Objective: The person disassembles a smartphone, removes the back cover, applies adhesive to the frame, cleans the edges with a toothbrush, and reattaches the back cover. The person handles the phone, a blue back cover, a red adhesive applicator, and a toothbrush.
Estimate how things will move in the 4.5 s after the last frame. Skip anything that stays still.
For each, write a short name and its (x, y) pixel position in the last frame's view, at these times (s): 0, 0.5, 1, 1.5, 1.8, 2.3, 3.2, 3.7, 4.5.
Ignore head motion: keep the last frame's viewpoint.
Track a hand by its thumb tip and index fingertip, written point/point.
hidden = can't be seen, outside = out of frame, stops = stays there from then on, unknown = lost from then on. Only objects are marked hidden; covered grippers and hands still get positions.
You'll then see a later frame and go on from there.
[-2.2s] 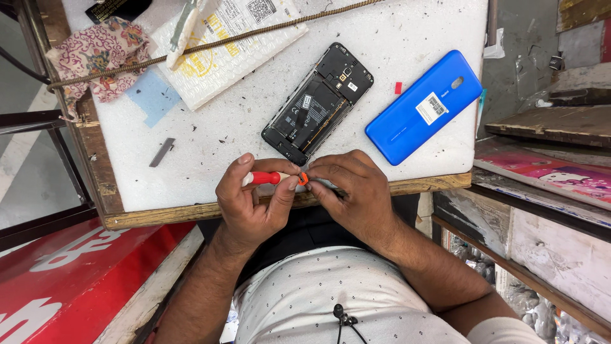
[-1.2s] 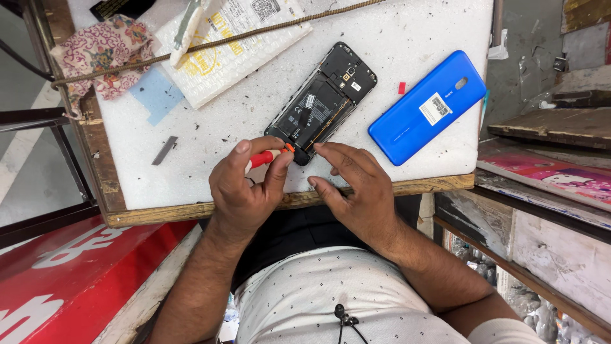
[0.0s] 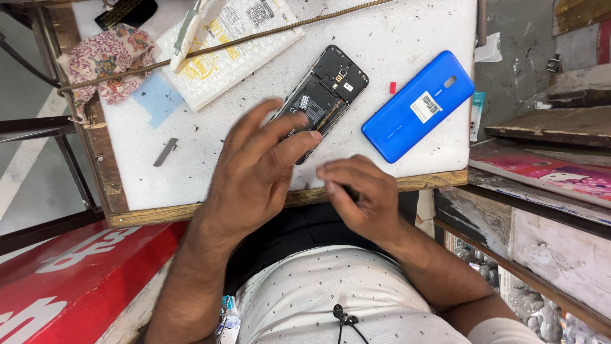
red and white pen-shaped tool with orange tip: hidden hidden hidden hidden hidden hidden (290, 153) (313, 157) (346, 163)
left hand: (293, 158)/(313, 132) (285, 154)/(300, 127) (290, 156)/(311, 126) (290, 160)/(312, 128) (296, 157)/(315, 133) (298, 156)/(312, 135) (302, 158)/(320, 142) (301, 167)/(322, 144) (163, 156)/(155, 156)
right hand: (325, 184)/(319, 176) outside (338, 246)/(324, 238) (296, 157)/(294, 131) (297, 156)/(291, 139) (301, 154)/(288, 139) (300, 151)/(293, 143) (297, 158)/(290, 147) (344, 170)/(338, 145)

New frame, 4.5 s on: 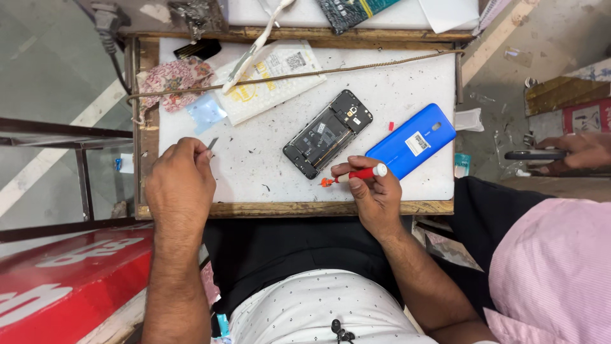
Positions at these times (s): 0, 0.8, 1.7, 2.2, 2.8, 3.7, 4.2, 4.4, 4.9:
red and white pen-shaped tool with orange tip: (355, 175) (344, 183) (195, 109) (190, 174) (291, 179) (268, 168) (270, 157) (273, 150) (268, 153)
white bubble-wrap packet with yellow print: (268, 81) (268, 81) (255, 88) (173, 121) stops
left hand: (205, 154)/(199, 152) (272, 140)/(268, 125) (199, 117)/(190, 108) (207, 169)/(188, 163) (292, 184)/(289, 161) (288, 161)/(280, 159) (289, 152)/(283, 154) (293, 151)/(283, 148) (288, 149)/(280, 152)
right hand: (354, 180)/(350, 160) (336, 197)/(343, 167) (345, 184)/(339, 167) (341, 182)/(334, 177) (330, 182)/(334, 145) (318, 192)/(317, 170) stops

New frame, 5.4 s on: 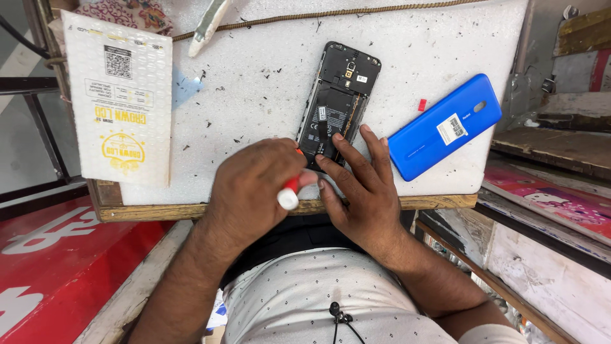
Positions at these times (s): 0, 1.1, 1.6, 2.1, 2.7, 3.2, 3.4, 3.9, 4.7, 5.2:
black smartphone without back cover: (336, 107) (336, 108) (336, 108) (336, 108) (336, 108) (336, 111) (338, 112) (344, 113) (353, 120) (353, 120)
red and white pen-shaped tool with orange tip: (293, 183) (272, 167) (306, 180) (337, 188) (293, 181) (320, 177) (322, 178) (338, 191) (357, 189) (353, 192)
left hand: (314, 180)/(300, 165) (274, 174)/(265, 156) (313, 177)/(313, 165) (327, 176)/(334, 165) (307, 186)/(293, 168) (336, 179)/(317, 156) (338, 179)/(318, 161) (349, 194)/(354, 197) (358, 200)/(390, 201) (355, 201)/(390, 203)
right hand: (322, 183)/(319, 160) (374, 183)/(364, 175) (378, 185)/(395, 159) (383, 183)/(407, 151) (356, 185)/(350, 169) (337, 182)/(339, 157) (337, 182)/(339, 158) (336, 184)/(340, 158) (329, 183)/(341, 160) (397, 255)/(392, 263)

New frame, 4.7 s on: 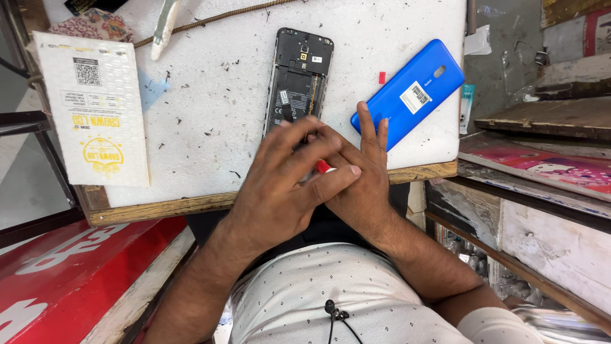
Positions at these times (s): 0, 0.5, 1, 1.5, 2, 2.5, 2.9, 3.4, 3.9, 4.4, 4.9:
red and white pen-shaped tool with orange tip: (323, 167) (320, 168) (319, 165) (316, 165) (316, 166) (316, 165) (321, 166) (243, 137) (158, 106) (286, 42) (392, 50)
left hand: (328, 178)/(353, 174) (325, 180)/(351, 174) (322, 173)/(349, 170) (321, 174)/(350, 168) (320, 174)/(352, 168) (324, 175)/(352, 167) (328, 185)/(349, 178) (298, 162)/(307, 146) (170, 124)/(149, 93) (289, 90)/(289, 48) (327, 133)/(307, 80)
right hand: (306, 169)/(315, 145) (366, 225)/(363, 234) outside/(469, 322) outside/(470, 318) outside/(461, 317) outside/(457, 318) outside/(450, 314) outside/(447, 315) (368, 175)/(362, 189) (332, 170)/(334, 173) (334, 180)/(331, 174)

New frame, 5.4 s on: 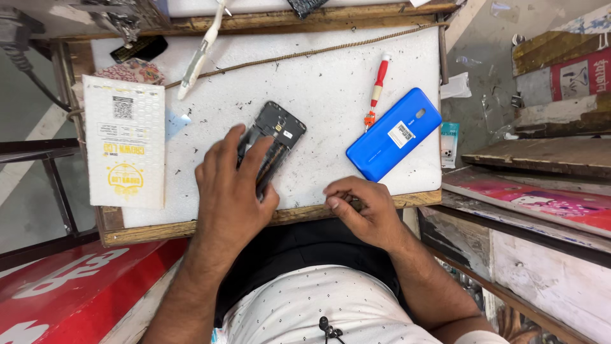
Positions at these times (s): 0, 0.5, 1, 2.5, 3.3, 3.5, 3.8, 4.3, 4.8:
black smartphone without back cover: (269, 143) (319, 197) (302, 201) (296, 160) (286, 161) (292, 158) (296, 161) (289, 177) (278, 183)
white toothbrush: (204, 49) (204, 49) (204, 49) (205, 19) (302, 214) (254, 188) (223, 177) (187, 176) (193, 169)
left hand: (267, 188)/(265, 139) (303, 237)/(296, 214) (266, 207)/(258, 176) (211, 58)/(200, 24) (292, 228)/(292, 202) (265, 206)/(260, 178) (246, 194)/(238, 165) (211, 196)/(218, 179) (247, 181)/(247, 166)
right hand: (331, 200)/(329, 188) (352, 208)/(336, 175) (343, 200)/(340, 186) (321, 175)/(321, 157) (317, 182)/(316, 163) (319, 179)/(319, 159) (320, 179)/(321, 158) (317, 189)/(314, 173) (320, 191)/(331, 177)

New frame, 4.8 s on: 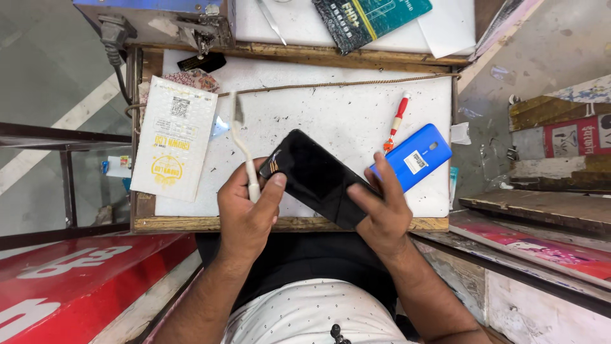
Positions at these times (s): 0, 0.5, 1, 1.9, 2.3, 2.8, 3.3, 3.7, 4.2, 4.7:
black smartphone without back cover: (318, 179) (322, 151) (320, 150) (325, 152) (321, 164) (341, 161) (348, 181) (337, 177) (351, 171) (354, 156)
white toothbrush: (248, 158) (240, 140) (297, 156) (326, 173) (263, 133) (304, 147) (290, 156) (327, 194) (256, 124) (223, 114)
left hand: (280, 181)/(280, 169) (247, 169)/(239, 144) (287, 194)/(298, 162) (307, 210)/(322, 173) (275, 157)/(266, 131) (304, 175)/(306, 136) (288, 203)/(299, 166) (296, 222)/(317, 190) (247, 152)/(249, 119) (324, 207)/(318, 179)
right hand: (344, 198)/(358, 183) (347, 177)/(351, 158) (344, 175)/(347, 159) (347, 175)/(350, 159) (346, 181)/(352, 168) (340, 179)/(342, 173) (348, 186)/(351, 167) (345, 186)/(344, 166) (344, 186)/(351, 180) (354, 179)/(358, 146)

